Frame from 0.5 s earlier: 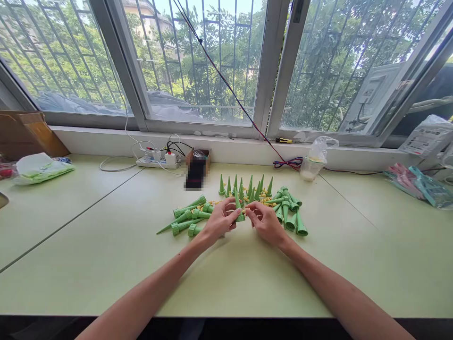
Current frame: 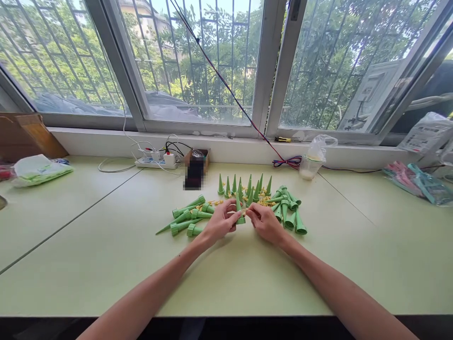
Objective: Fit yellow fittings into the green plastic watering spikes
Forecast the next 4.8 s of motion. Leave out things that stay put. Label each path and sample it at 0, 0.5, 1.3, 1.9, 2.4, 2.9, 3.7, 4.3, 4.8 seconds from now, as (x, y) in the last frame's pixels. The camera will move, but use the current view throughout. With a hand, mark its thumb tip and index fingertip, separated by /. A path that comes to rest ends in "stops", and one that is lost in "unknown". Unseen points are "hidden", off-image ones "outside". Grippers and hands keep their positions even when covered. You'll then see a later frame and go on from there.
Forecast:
left hand: (245, 210)/(242, 207) (246, 213)/(244, 206) (244, 209)/(243, 209) (247, 210)/(244, 203) (250, 212)/(247, 206) (248, 210)/(250, 203) (247, 212)/(253, 205) stops
right hand: (247, 210)/(252, 220) (246, 207)/(252, 222) (246, 211)/(245, 213) (245, 212)/(253, 217) (248, 208)/(257, 218) (244, 214)/(250, 216) (241, 219)/(246, 220) stops

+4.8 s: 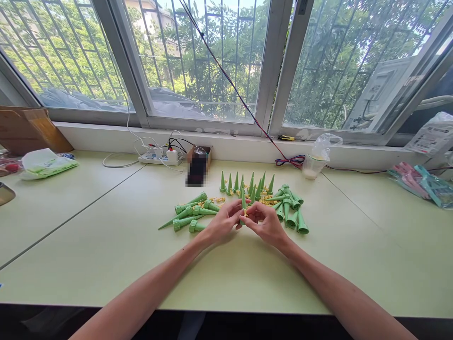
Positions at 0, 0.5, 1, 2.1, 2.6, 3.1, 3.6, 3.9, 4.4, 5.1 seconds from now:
green plastic watering spike: (244, 208) (239, 206) (238, 207) (238, 211) (239, 209) (239, 209) (239, 210) (239, 209) (239, 208) (234, 204)
yellow valve fitting: (246, 214) (244, 209) (245, 210) (245, 214) (245, 212) (245, 212) (245, 212) (245, 211) (244, 211) (240, 205)
left hand: (249, 210)/(255, 203) (245, 204)/(246, 200) (243, 209)/(239, 209) (244, 219)/(242, 203) (243, 217)/(242, 204) (243, 215)/(238, 211) (244, 217)/(236, 218) (244, 215)/(237, 216) (242, 213)/(242, 215) (241, 202)/(240, 200)
right hand: (241, 219)/(249, 218) (244, 211)/(247, 211) (257, 199)/(257, 206) (253, 211)/(245, 207) (254, 208)/(247, 203) (254, 205)/(249, 203) stops

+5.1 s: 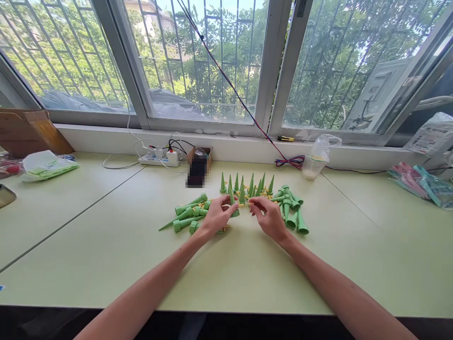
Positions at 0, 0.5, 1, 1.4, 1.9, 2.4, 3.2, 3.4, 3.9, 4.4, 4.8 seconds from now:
small yellow screw fitting: (248, 202) (246, 205) (245, 208) (244, 210) stops
right hand: (251, 205)/(248, 203) (249, 207)/(247, 205) (248, 209)/(245, 208) (246, 210)/(244, 210) (244, 213)/(242, 209) (243, 212)/(243, 211) (243, 213)/(243, 210) (244, 213)/(243, 211) (245, 211)/(245, 215) (246, 209)/(251, 222) (243, 214)/(244, 213)

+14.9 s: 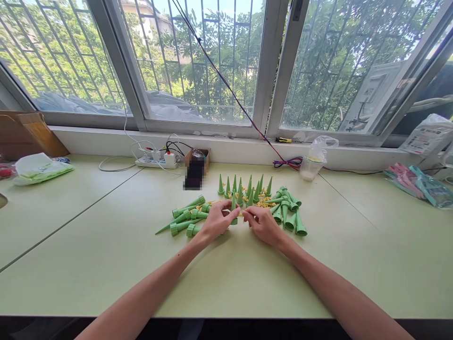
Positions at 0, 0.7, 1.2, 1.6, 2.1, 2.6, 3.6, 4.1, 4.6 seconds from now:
right hand: (244, 212)/(244, 222) (242, 216)/(239, 214) (244, 212)/(248, 226) (242, 216)/(242, 220) (243, 213)/(246, 224) (243, 216)/(246, 224) (242, 217)/(245, 222) (242, 217)/(245, 223) (242, 218)/(250, 223)

